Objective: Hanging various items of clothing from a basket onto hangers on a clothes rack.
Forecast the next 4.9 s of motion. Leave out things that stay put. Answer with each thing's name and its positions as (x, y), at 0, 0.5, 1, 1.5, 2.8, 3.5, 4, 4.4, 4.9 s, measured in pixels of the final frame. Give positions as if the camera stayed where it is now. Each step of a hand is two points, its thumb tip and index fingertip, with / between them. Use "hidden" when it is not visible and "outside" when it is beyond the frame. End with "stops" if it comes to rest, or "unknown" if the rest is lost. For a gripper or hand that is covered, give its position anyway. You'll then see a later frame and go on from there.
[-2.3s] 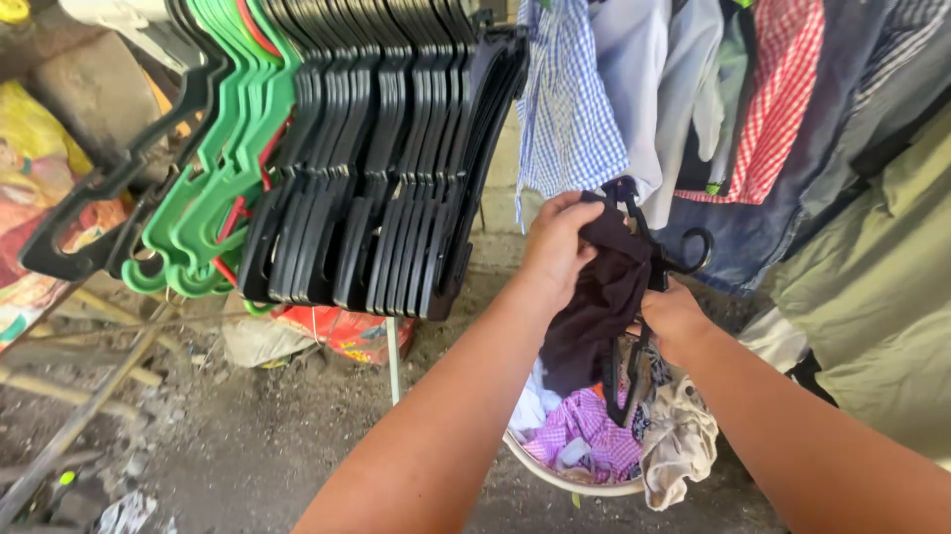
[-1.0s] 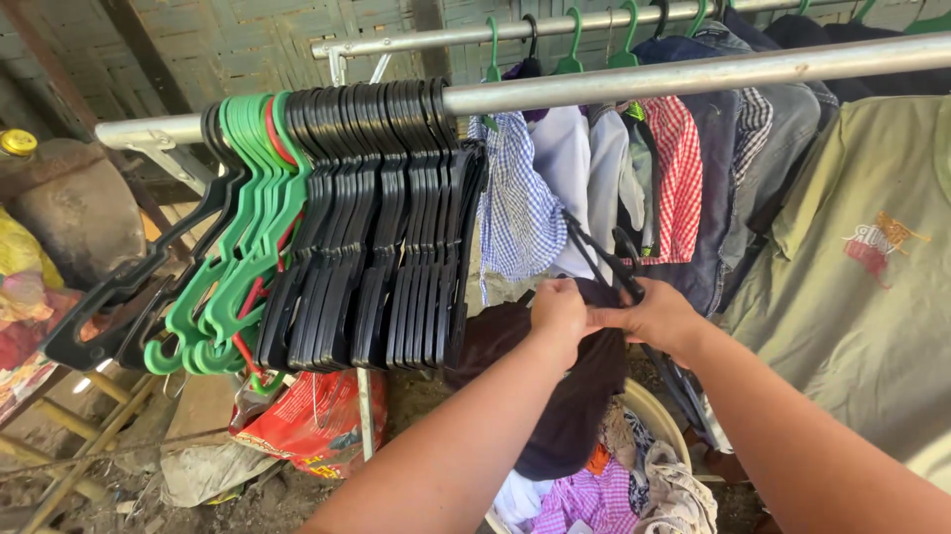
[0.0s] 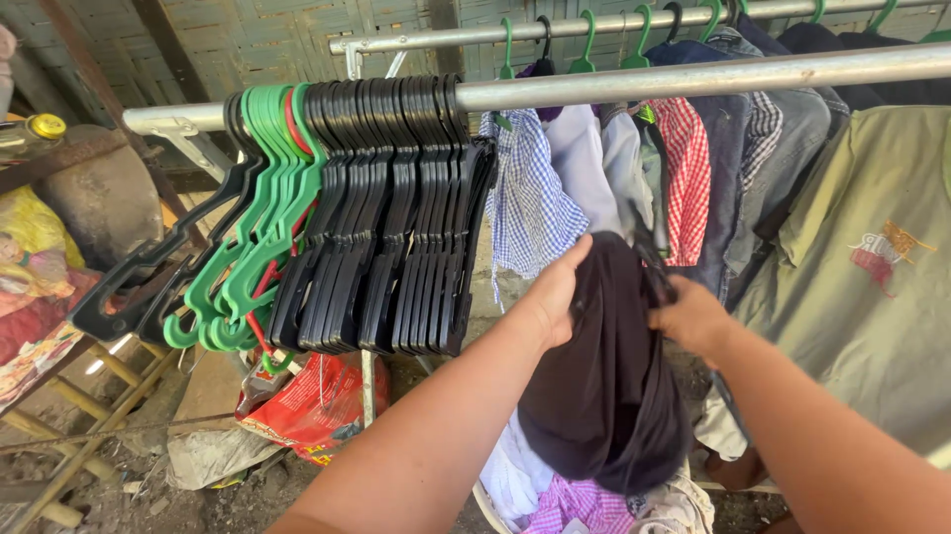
black shorts: (606, 374) (603, 322) (595, 400) (604, 406) (591, 342) (587, 410) (603, 389) (601, 367) (585, 374)
black plastic hanger: (657, 285) (692, 292) (690, 277) (728, 328) (681, 221) (631, 292) (608, 279) (670, 278) (637, 281)
left hand: (589, 235)/(620, 260) (551, 247)/(526, 255) (623, 305)/(641, 330) (617, 282)/(641, 303) (574, 279)/(583, 290) (623, 305)/(639, 318) (604, 300)/(618, 323) (586, 310)/(613, 338) (559, 246)/(594, 232)
right hand: (652, 319)/(651, 298) (670, 224)/(631, 243) (660, 273)/(656, 284) (703, 312)/(703, 325) (660, 249)/(681, 243) (608, 273)/(620, 286) (603, 309)/(595, 329) (634, 255)/(651, 272) (611, 309)/(623, 290)

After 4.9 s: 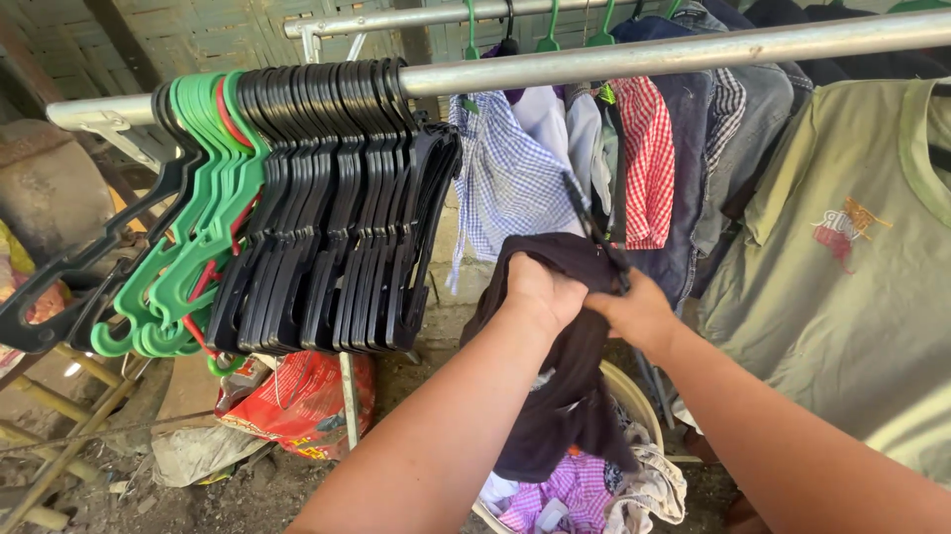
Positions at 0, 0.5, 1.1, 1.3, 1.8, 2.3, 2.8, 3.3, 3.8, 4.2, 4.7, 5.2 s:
black shorts: (562, 363) (586, 349) (517, 359) (524, 374) (542, 355) (584, 376) (596, 394) (567, 363) (577, 372) (577, 404) (580, 388) (583, 402)
black plastic hanger: (612, 267) (651, 245) (660, 235) (615, 225) (574, 298) (594, 356) (601, 308) (608, 297) (575, 286) (562, 300) (554, 300) (543, 304)
left hand: (533, 234)/(568, 218) (534, 274)/(501, 272) (557, 257)/(527, 271) (552, 242)/(521, 260) (518, 232)/(512, 230) (526, 289)/(509, 268) (540, 315)/(528, 326) (563, 282)/(559, 283) (508, 315)/(527, 301) (505, 322)/(522, 310) (498, 327)/(517, 319) (491, 326)/(514, 324)
right hand: (586, 297)/(599, 277) (638, 293)/(669, 275) (705, 207)/(682, 271) (661, 190)/(629, 250) (564, 332)/(558, 320) (633, 371)/(606, 383) (646, 352)/(648, 347) (640, 336)/(662, 318) (649, 325)/(667, 308) (692, 306)/(698, 291) (720, 323)/(720, 301) (667, 289)/(666, 297)

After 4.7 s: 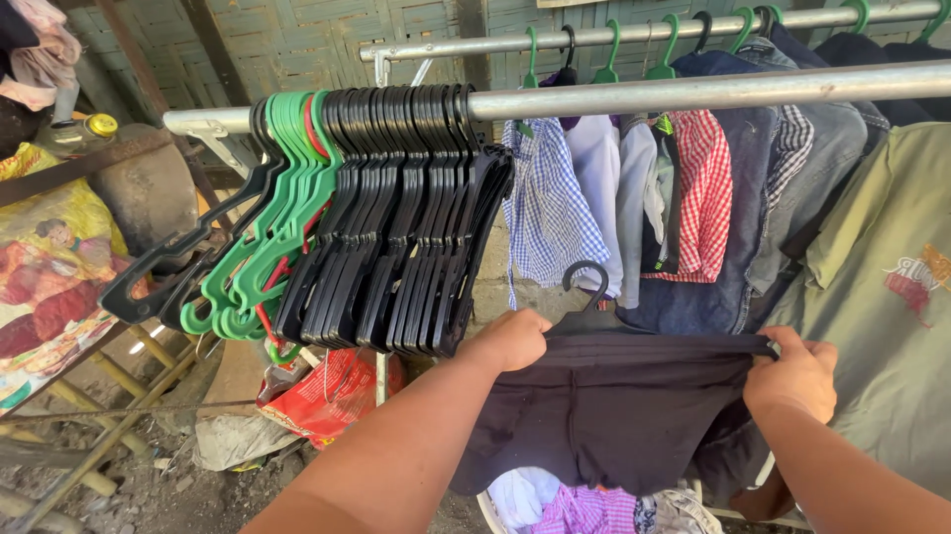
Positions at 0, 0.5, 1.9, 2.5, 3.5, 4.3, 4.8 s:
black shorts: (609, 412) (611, 427) (664, 369) (674, 346) (602, 265) (512, 167) (520, 200)
black plastic hanger: (588, 322) (577, 325) (619, 266) (616, 260) (553, 156) (511, 53) (511, 73)
bunch of black hangers: (395, 234) (395, 234) (395, 234) (395, 234) (416, 225) (379, 204) (389, 204)
left hand: (531, 342)/(550, 336) (524, 342)/(546, 343) (568, 287)/(549, 302) (555, 286)/(542, 275) (536, 161)/(502, 136) (477, 179)/(442, 130) (496, 202)/(465, 148)
right hand: (762, 362)/(763, 339) (707, 320)/(705, 330) (745, 267)/(733, 261) (761, 254)/(749, 259) (627, 175)/(631, 169) (526, 87)/(537, 75) (522, 151)/(546, 124)

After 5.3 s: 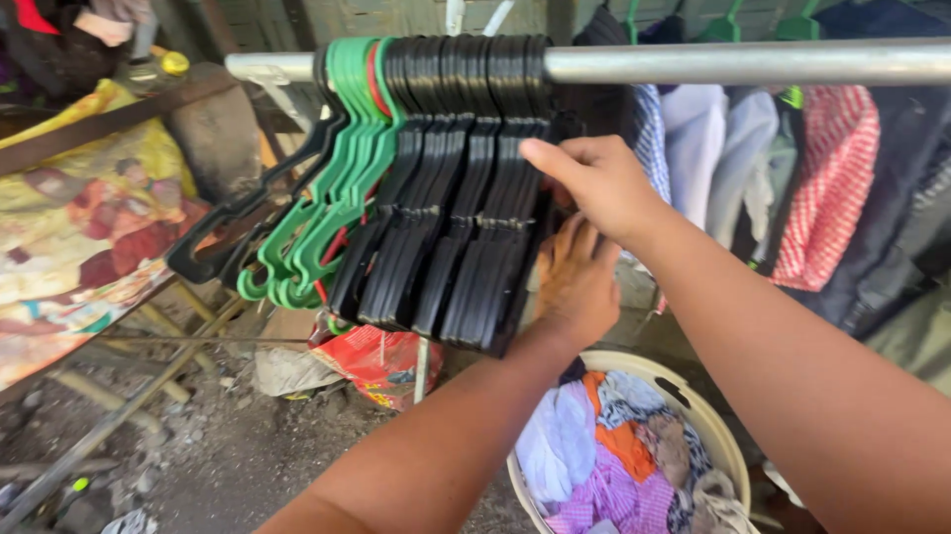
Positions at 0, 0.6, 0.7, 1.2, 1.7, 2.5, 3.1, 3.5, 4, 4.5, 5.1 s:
pink gingham shorts: (612, 497) (612, 497) (612, 497) (612, 497) (612, 497) (612, 497) (632, 509) (615, 523) outside outside outside
black plastic hanger: (538, 223) (648, 210) (651, 215) (692, 240) (748, 259) (768, 374) (692, 509) (678, 520) (671, 427) (728, 453) (888, 410)
beige garment: (721, 507) (721, 507) (721, 507) (721, 507) (721, 507) (721, 507) outside outside (694, 461) hidden hidden
left hand: (615, 283)/(617, 227) (614, 334)/(623, 301) (617, 336)/(634, 305) (601, 423)/(609, 393) (626, 460)/(630, 440) (660, 458)/(662, 440) (623, 522)/(616, 509) (622, 529)/(604, 510) (607, 480)/(599, 484) (789, 466)/(770, 476) (790, 488)/(782, 473)
right hand: (533, 149)/(551, 191) (628, 114)/(638, 162) (630, 124)/(640, 171) (705, 306)/(712, 312) (746, 316)/(745, 321) (773, 408)/(773, 407) outside outside (695, 479)/(684, 462) (702, 503)/(709, 498) (842, 491)/(831, 498)

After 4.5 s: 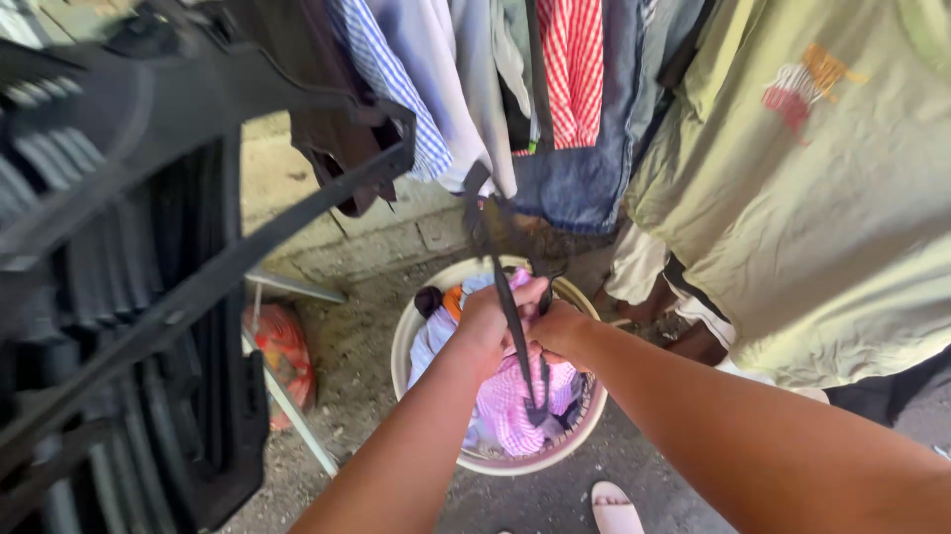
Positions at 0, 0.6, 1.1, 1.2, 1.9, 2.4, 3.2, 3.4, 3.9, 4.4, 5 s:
pink gingham shorts: (523, 378) (542, 397) (509, 428) (476, 440) (444, 487) (427, 305) (461, 396) (469, 372) (517, 409) (376, 336) (422, 352)
black plastic hanger: (513, 289) (567, 210) (646, 255) (619, 286) (803, 382) (570, 262) (576, 216) (658, 169) (564, 171) (573, 306) (618, 145)
left hand: (541, 282)/(532, 298) (528, 308)/(527, 296) (509, 380)/(461, 307) (467, 370)/(433, 312) (316, 424)/(385, 420) (270, 268)/(356, 233) (351, 274)/(434, 284) (338, 260)/(396, 287) (381, 278)/(424, 259) (292, 243)/(411, 239) (398, 303)/(396, 272)
right hand: (507, 340)/(513, 331) (561, 291)/(559, 298) (595, 325)/(600, 345) (576, 345)/(575, 376) (494, 310)/(428, 414) (548, 297)/(545, 331) (493, 283)/(505, 302) (561, 246)/(556, 268) (534, 262)/(547, 280) (434, 385)/(420, 399) (555, 225)/(544, 230)

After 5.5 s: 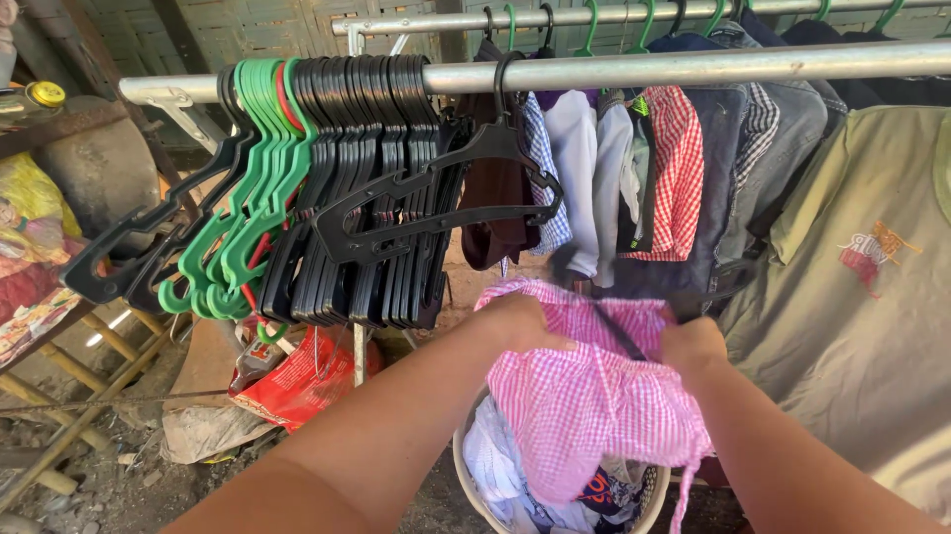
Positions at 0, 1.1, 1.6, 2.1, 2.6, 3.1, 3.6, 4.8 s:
pink gingham shorts: (591, 378) (609, 380) (594, 357) (589, 367) (535, 280) (468, 155) (476, 140) (481, 150)
black plastic hanger: (654, 304) (589, 292) (581, 275) (549, 272) (521, 186) (493, 101) (465, 19) (470, 25)
black plastic hanger: (443, 193) (443, 193) (443, 193) (443, 193) (405, 149) hidden hidden hidden
bunch of black hangers: (361, 208) (361, 208) (361, 208) (361, 208) (339, 150) (312, 123) (336, 110) (347, 91)
left hand: (572, 352)/(537, 334) (571, 310)/(556, 306) (563, 288)/(552, 278) (559, 159)/(547, 150) (393, 90)/(428, 105) (394, 90)/(427, 93) (412, 88)/(444, 89) (423, 87)/(453, 86)
right hand: (669, 332)/(657, 312) (615, 297)/(614, 261) (626, 282)/(622, 277) (646, 294)/(633, 296) (551, 188)/(555, 179) (490, 76)/(496, 54) (478, 55)/(485, 32) (498, 138)/(499, 68)

